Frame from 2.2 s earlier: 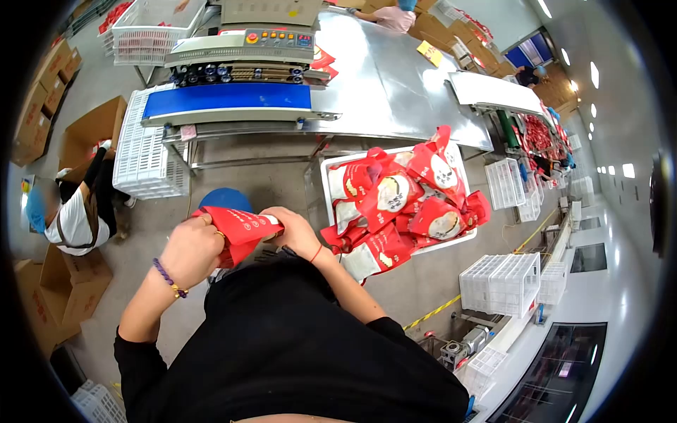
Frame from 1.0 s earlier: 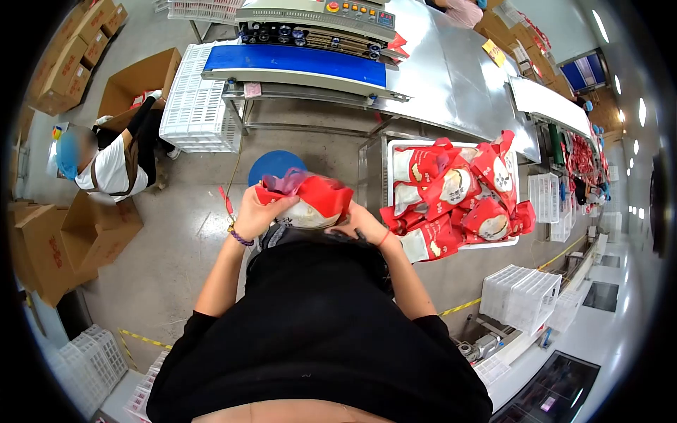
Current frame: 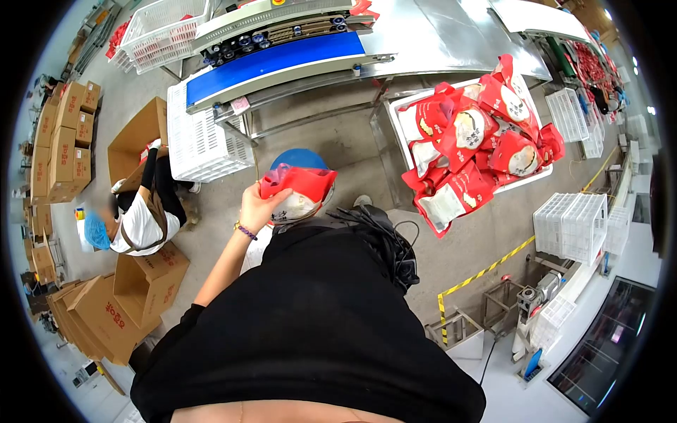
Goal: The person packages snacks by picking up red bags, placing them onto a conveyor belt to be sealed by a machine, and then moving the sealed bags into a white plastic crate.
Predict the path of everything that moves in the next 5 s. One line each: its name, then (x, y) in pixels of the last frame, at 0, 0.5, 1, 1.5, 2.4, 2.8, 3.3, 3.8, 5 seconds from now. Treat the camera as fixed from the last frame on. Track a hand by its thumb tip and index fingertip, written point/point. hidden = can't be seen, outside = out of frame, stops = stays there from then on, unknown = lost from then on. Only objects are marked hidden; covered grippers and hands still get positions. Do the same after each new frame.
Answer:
red snack bag: (296, 194) (319, 191) (336, 187) (343, 188) (240, 193) (274, 166) (301, 116) (285, 70) (310, 65)
round blue stool: (298, 167) (298, 167) (298, 167) (298, 167) (298, 167) (298, 167) (298, 167) hidden (317, 180)
left hand: (288, 188)/(282, 182) (310, 188)/(303, 182) (328, 185)/(320, 176) (337, 186)/(327, 180) (229, 188)/(224, 187) (262, 161)/(254, 160) (294, 107)/(287, 108) (282, 63)/(274, 64) (301, 56)/(299, 57)
right hand: (391, 289)/(393, 287) (394, 286)/(397, 284) (394, 282)/(398, 279) (394, 286)/(397, 281) (396, 278)/(400, 272) (398, 263)/(402, 258) (392, 250)/(395, 247) (372, 234)/(376, 233) (313, 168)/(316, 168)

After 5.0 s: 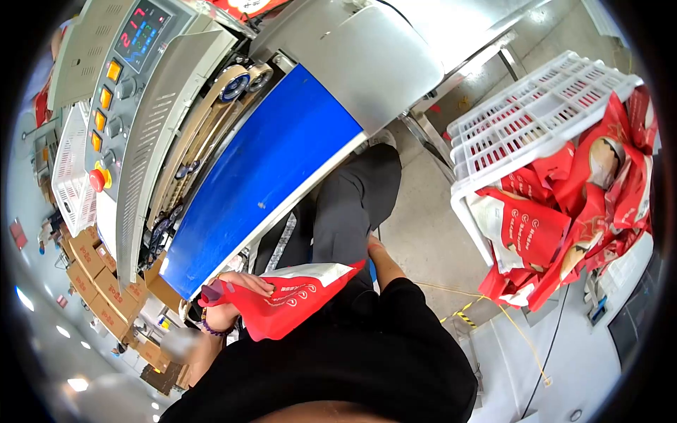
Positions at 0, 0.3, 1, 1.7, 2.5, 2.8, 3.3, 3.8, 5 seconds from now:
red snack bag: (286, 296) (296, 275) (357, 260) (348, 275) (302, 244) (292, 282) (325, 282) (344, 266) (356, 326)
white plastic crate of red bags: (555, 180) (555, 180) (555, 190) (568, 189) (557, 264) stops
left hand: (258, 300)/(254, 294) (259, 280)/(256, 275) (337, 283)/(331, 279) (328, 305)/(319, 300) (280, 274)/(265, 266) (280, 292)/(271, 284) (315, 278)/(306, 264) (332, 276)/(324, 263) (319, 268)/(332, 256)
right hand: (357, 240)/(360, 230) (378, 222)/(380, 217) (453, 207)/(449, 203) (439, 148)/(433, 156) outside (320, 328)/(275, 303) unknown

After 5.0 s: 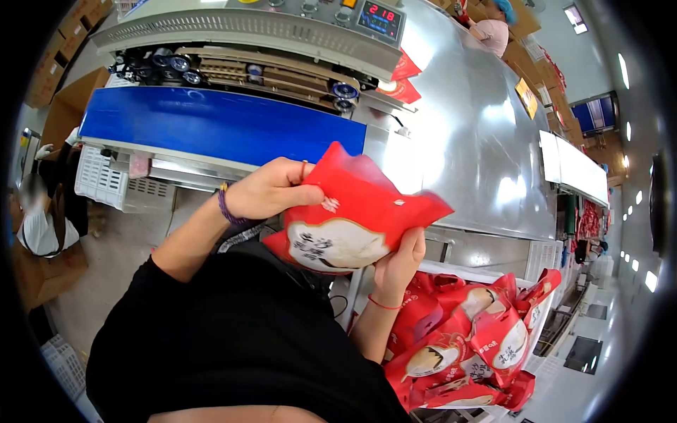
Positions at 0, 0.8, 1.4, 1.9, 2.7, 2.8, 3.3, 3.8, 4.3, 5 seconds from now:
red snack bag: (351, 217) (349, 157) (114, 118) (114, 118) (114, 118) (114, 118) (114, 118) hidden hidden hidden
red snack bag: (504, 344) (504, 344) (504, 344) (506, 326) (305, 224) (322, 205) (376, 166) (310, 147) (261, 143) (261, 143)
red snack bag: (537, 298) (537, 298) (537, 298) (537, 298) (537, 298) (537, 298) (537, 298) (537, 298) (538, 296) (282, 175)
left hand: (324, 186)/(331, 191) (344, 106)/(343, 115) (248, 131)/(258, 129) (301, 220)/(309, 223) (294, 179)/(300, 182) (315, 159)/(322, 169) (354, 111)/(352, 120) (280, 89)/(274, 105) (288, 118)/(294, 131) (297, 220)/(311, 164)
right hand: (417, 226)/(405, 206) (425, 144)/(434, 157) (427, 205)/(443, 194) (496, 358)/(507, 341) (373, 220)/(379, 214) (397, 208)/(400, 202) (429, 142)/(437, 148) (375, 112)/(385, 122) (528, 296)/(538, 304) (404, 180)/(414, 190)

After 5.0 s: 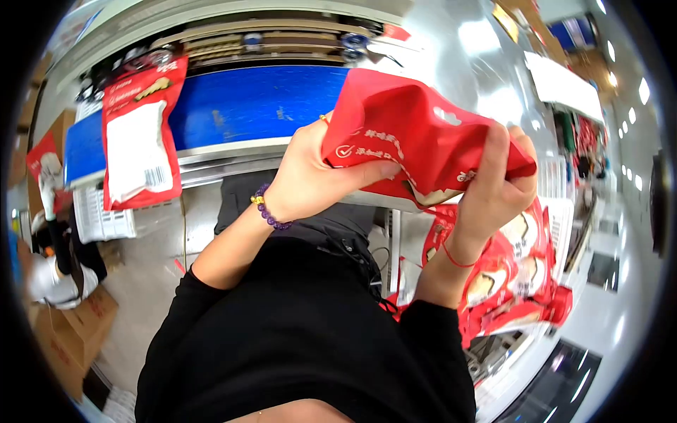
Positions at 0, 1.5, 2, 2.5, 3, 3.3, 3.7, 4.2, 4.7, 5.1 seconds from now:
red snack bag: (423, 143) (359, 106) (133, 153) (133, 153) (133, 153) (133, 153) (133, 153) hidden hidden hidden
red snack bag: (481, 288) (481, 288) (481, 288) (507, 278) (416, 205) (384, 166) (392, 158) (421, 128) (442, 118) (422, 111)
left hand: (394, 182)/(387, 124) (307, 53)/(310, 68) (287, 88)/(297, 96) (407, 189)/(414, 186) (385, 217)/(391, 161) (367, 172)/(364, 148) (332, 129)/(348, 131) (365, 78)/(368, 84) (401, 79)/(395, 88) (376, 63)/(375, 71)
right hand: (487, 130)/(490, 137) (401, 70)/(415, 83) (415, 148)/(432, 132) (492, 313)/(502, 316) (515, 252)/(464, 146) (399, 180)/(414, 162) (444, 172)/(434, 162) (465, 110)/(462, 115) (477, 100)/(490, 109) (453, 80)/(466, 90)

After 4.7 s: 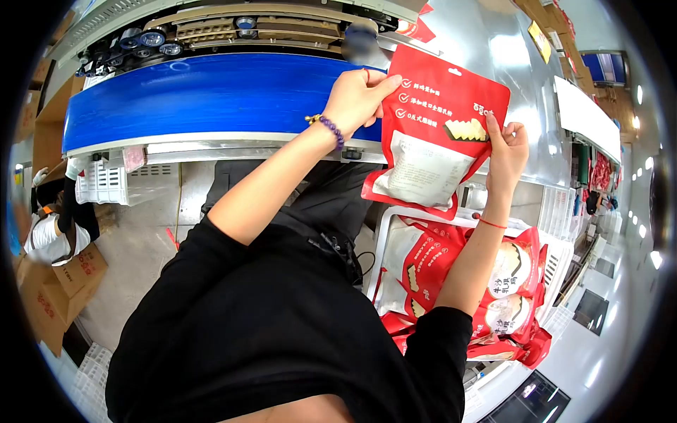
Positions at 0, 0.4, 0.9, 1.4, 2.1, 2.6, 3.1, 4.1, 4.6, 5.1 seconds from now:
red snack bag: (436, 135) (413, 122) (307, 106) (62, 142) (62, 142) (62, 142) (62, 142) hidden hidden hidden
red snack bag: (410, 369) (410, 369) (410, 369) (410, 369) (419, 381) (354, 206) (410, 131) (298, 104) (44, 145) (44, 145)
red snack bag: (493, 351) (493, 351) (493, 351) (493, 351) (493, 351) (493, 351) (493, 351) (493, 351) (498, 356) (488, 326)
left hand: (401, 77)/(396, 87) (376, 54)/(375, 64) (252, 56)/(253, 69) (348, 231)/(349, 237) (345, 334)/(390, 309) (327, 192)/(330, 170) (377, 73)/(376, 75) (291, 182)/(293, 189) (368, 282)/(411, 266) (377, 323)/(444, 266)
right hand: (492, 116)/(506, 129) (468, 87)/(482, 102) (399, 55)/(410, 66) (457, 361)/(460, 359) (452, 388)/(479, 382) (378, 209)/(393, 195) (461, 121)/(457, 121) (373, 81)/(386, 78) (497, 350)/(504, 363) (496, 339)/(502, 330)

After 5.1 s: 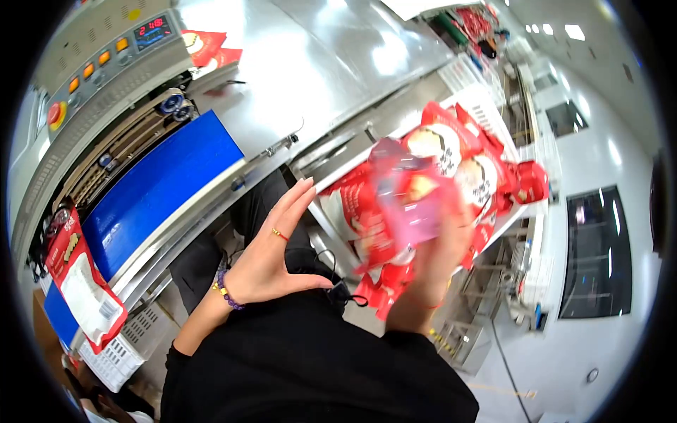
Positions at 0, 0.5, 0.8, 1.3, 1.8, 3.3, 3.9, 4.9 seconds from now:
red snack bag: (413, 196) (178, 209) (198, 199) (217, 147) (226, 138) (104, 264) (104, 264) hidden
red snack bag: (354, 211) (354, 211) (354, 211) (354, 211) (354, 211) (356, 188) (300, 223) (254, 130)
left hand: (325, 274)/(317, 188) (184, 241)/(161, 208) (185, 199)/(189, 199) (179, 151)/(182, 153) (186, 115)/(190, 121) (243, 208)/(248, 199) (268, 245)/(262, 182) (189, 113)/(195, 119)
right hand: (437, 198)/(433, 188) (216, 226)/(218, 164) (237, 187)/(238, 164) (274, 109)/(275, 113) (270, 78)/(289, 77) (398, 192)/(399, 183) (353, 208)/(344, 204) (271, 76)/(283, 76)

